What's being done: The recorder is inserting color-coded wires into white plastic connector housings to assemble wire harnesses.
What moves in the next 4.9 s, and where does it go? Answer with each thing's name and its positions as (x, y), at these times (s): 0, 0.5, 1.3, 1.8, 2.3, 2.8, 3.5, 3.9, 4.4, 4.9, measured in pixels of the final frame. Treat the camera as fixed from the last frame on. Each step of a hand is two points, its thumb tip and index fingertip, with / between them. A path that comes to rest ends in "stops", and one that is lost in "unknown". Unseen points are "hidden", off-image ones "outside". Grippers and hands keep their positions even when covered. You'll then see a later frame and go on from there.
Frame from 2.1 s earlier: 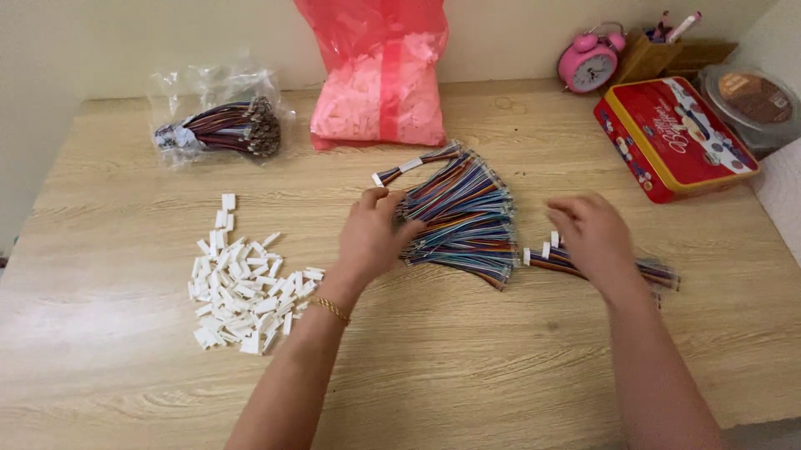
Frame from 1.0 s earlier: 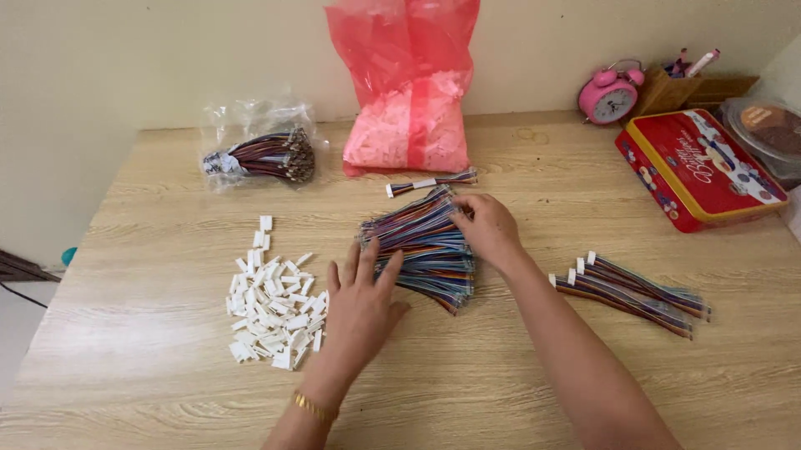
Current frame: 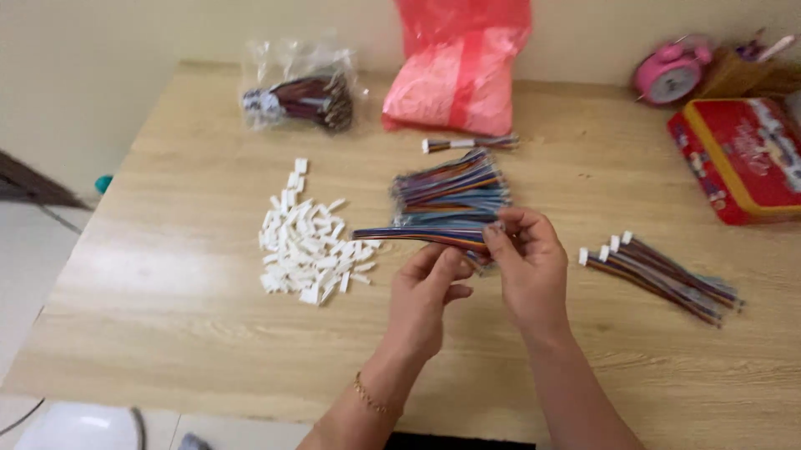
small bunch of colored wires: (428, 235) (416, 250) (412, 243) (416, 241) (453, 252) (448, 263) (450, 270) (444, 267) (459, 290) (462, 300)
left hand: (452, 253)/(463, 248) (449, 253)/(461, 261) (444, 251)/(456, 260) (431, 247)/(439, 256) (390, 236)/(400, 239) (429, 257)/(431, 260) (430, 260)/(434, 260) (439, 264)/(441, 264) (442, 269)/(445, 257) (441, 268)/(447, 260)
right hand: (493, 230)/(499, 215) (472, 255)/(474, 235) (470, 255)/(469, 247) (473, 257)/(474, 249) (509, 261)/(507, 252) (451, 268)/(446, 250) (441, 277)/(441, 266) (450, 271)/(448, 261) (449, 275)/(440, 265) (446, 282)/(434, 278)

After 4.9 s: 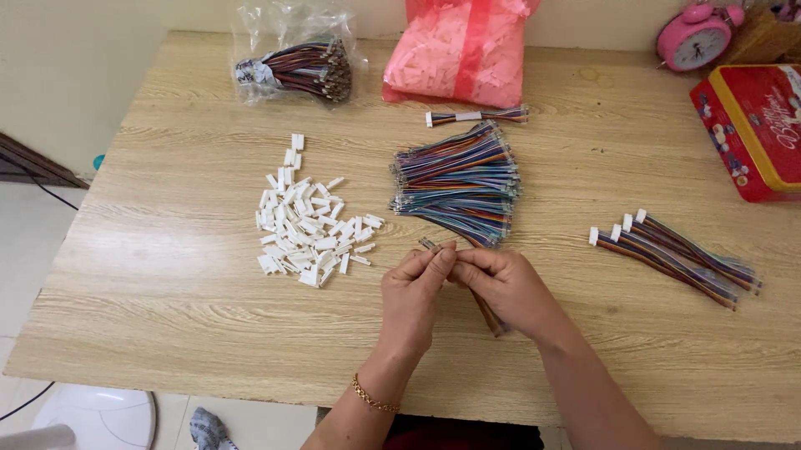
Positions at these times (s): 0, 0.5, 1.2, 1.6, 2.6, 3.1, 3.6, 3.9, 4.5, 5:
small bunch of colored wires: (471, 288) (452, 262) (445, 274) (444, 274) (455, 272) (463, 277) (467, 270) (463, 272) (469, 275) (490, 288)
white plastic connector housing: hidden hidden hidden hidden hidden hidden (432, 284) (429, 272) (422, 279) (415, 273)
left hand: (449, 254)/(455, 246) (442, 255)/(452, 254) (436, 267)/(441, 266) (432, 266)/(433, 270) (408, 266)/(410, 256) (426, 274)/(434, 277) (413, 271)/(431, 271) (419, 275)/(421, 260) (427, 291)/(428, 271) (415, 282)/(417, 256)
right hand: (454, 269)/(442, 265) (458, 267)/(450, 262) (453, 272)/(448, 272) (450, 272)/(444, 274) (449, 273)/(450, 281) (448, 278)/(447, 283) (448, 272)/(446, 277) (443, 275)/(438, 283) (449, 276)/(444, 281) (448, 286)/(452, 288)

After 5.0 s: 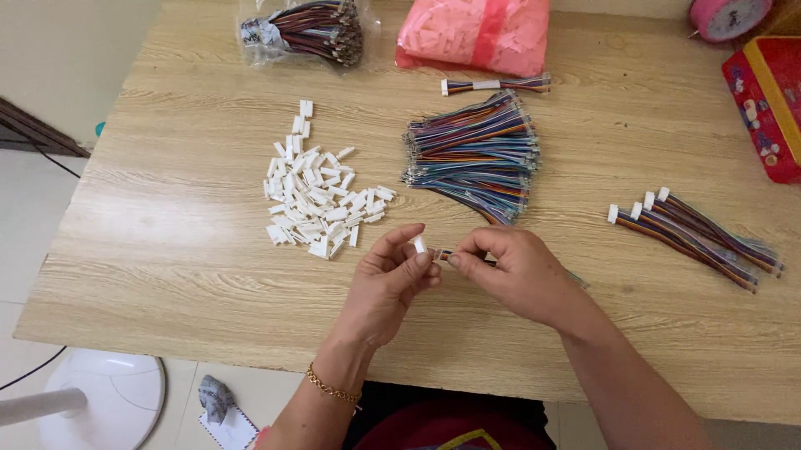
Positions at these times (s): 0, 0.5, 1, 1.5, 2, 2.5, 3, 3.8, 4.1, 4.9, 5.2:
small bunch of colored wires: (498, 262) (504, 265) (511, 267) (516, 266) stops
white plastic connector housing: (421, 246) (429, 251) stops
left hand: (421, 255)/(423, 229) (419, 252)/(429, 231) (421, 254)/(433, 234) stops

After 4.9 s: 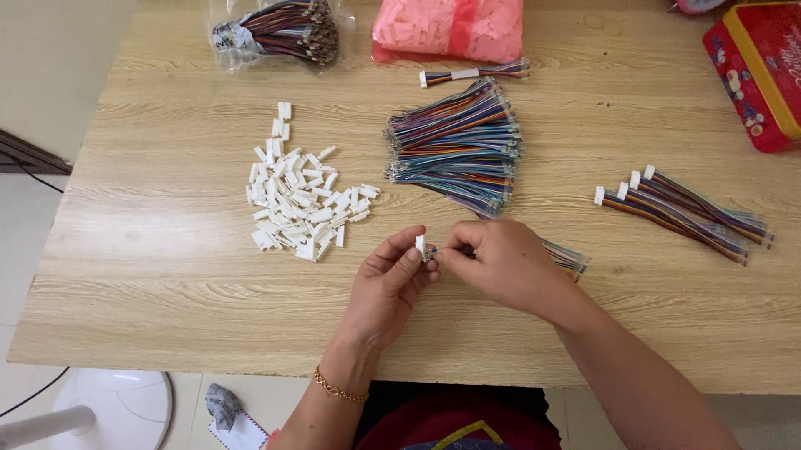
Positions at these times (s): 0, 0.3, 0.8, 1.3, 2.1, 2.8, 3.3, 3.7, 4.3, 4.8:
small bunch of colored wires: (507, 256) (506, 256) (507, 256) (499, 248) (493, 247) (494, 250) (493, 253) (499, 250) (444, 227) (444, 227)
white plastic connector housing: (421, 246) (420, 247) (422, 246) (427, 245) (424, 238) (425, 243) (423, 242) (419, 239) (372, 230) (374, 231)
left hand: (414, 251)/(422, 231) (414, 251)/(422, 230) (417, 250)/(428, 246) (422, 250)/(435, 246) (420, 246)/(428, 238) (420, 250)/(431, 245) (418, 249)/(428, 244) (418, 250)/(426, 243) (369, 238)/(376, 230) (378, 248)/(370, 225)
right hand: (443, 256)/(452, 255) (444, 257)/(449, 257) (443, 255)/(450, 255) (443, 254)/(450, 253) (439, 257)/(451, 250) (437, 256)/(444, 260) (438, 255)/(442, 257) (432, 249)/(445, 256) (475, 230)/(475, 216) (479, 217)/(477, 223)

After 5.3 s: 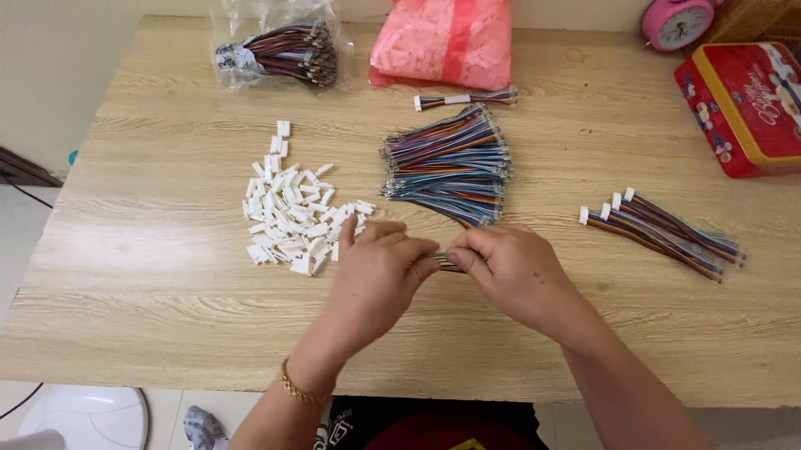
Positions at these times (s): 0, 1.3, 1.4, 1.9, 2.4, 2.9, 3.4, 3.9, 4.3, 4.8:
small bunch of colored wires: (442, 261) (453, 262) (444, 266) (451, 273) (452, 274) (453, 272) stops
white plastic connector housing: hidden hidden hidden hidden (414, 283) (419, 274) (415, 264) stops
left hand: (435, 265)/(431, 248) (399, 260)/(396, 262) (412, 262)/(406, 265) (420, 262)/(417, 265) (420, 265)/(414, 262) (415, 256)/(418, 243) (412, 259)/(422, 261) stops
right hand: (451, 254)/(457, 252) (490, 249)/(486, 232) (457, 250)/(453, 239) (433, 262)/(434, 257) (444, 269)/(447, 262) (436, 259)/(439, 259) (439, 259)/(445, 262) stops

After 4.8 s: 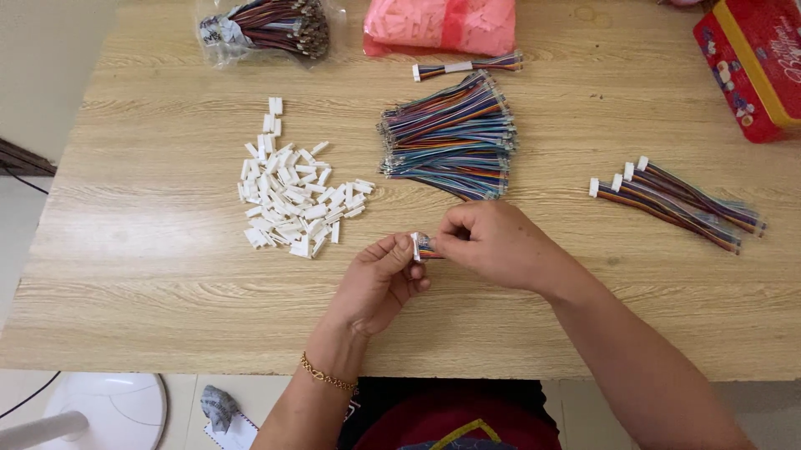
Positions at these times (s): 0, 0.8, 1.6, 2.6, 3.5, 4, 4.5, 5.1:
left hand: (406, 240)/(416, 245) (405, 238)/(418, 241) (406, 237)/(419, 242) (415, 243)/(427, 238) stops

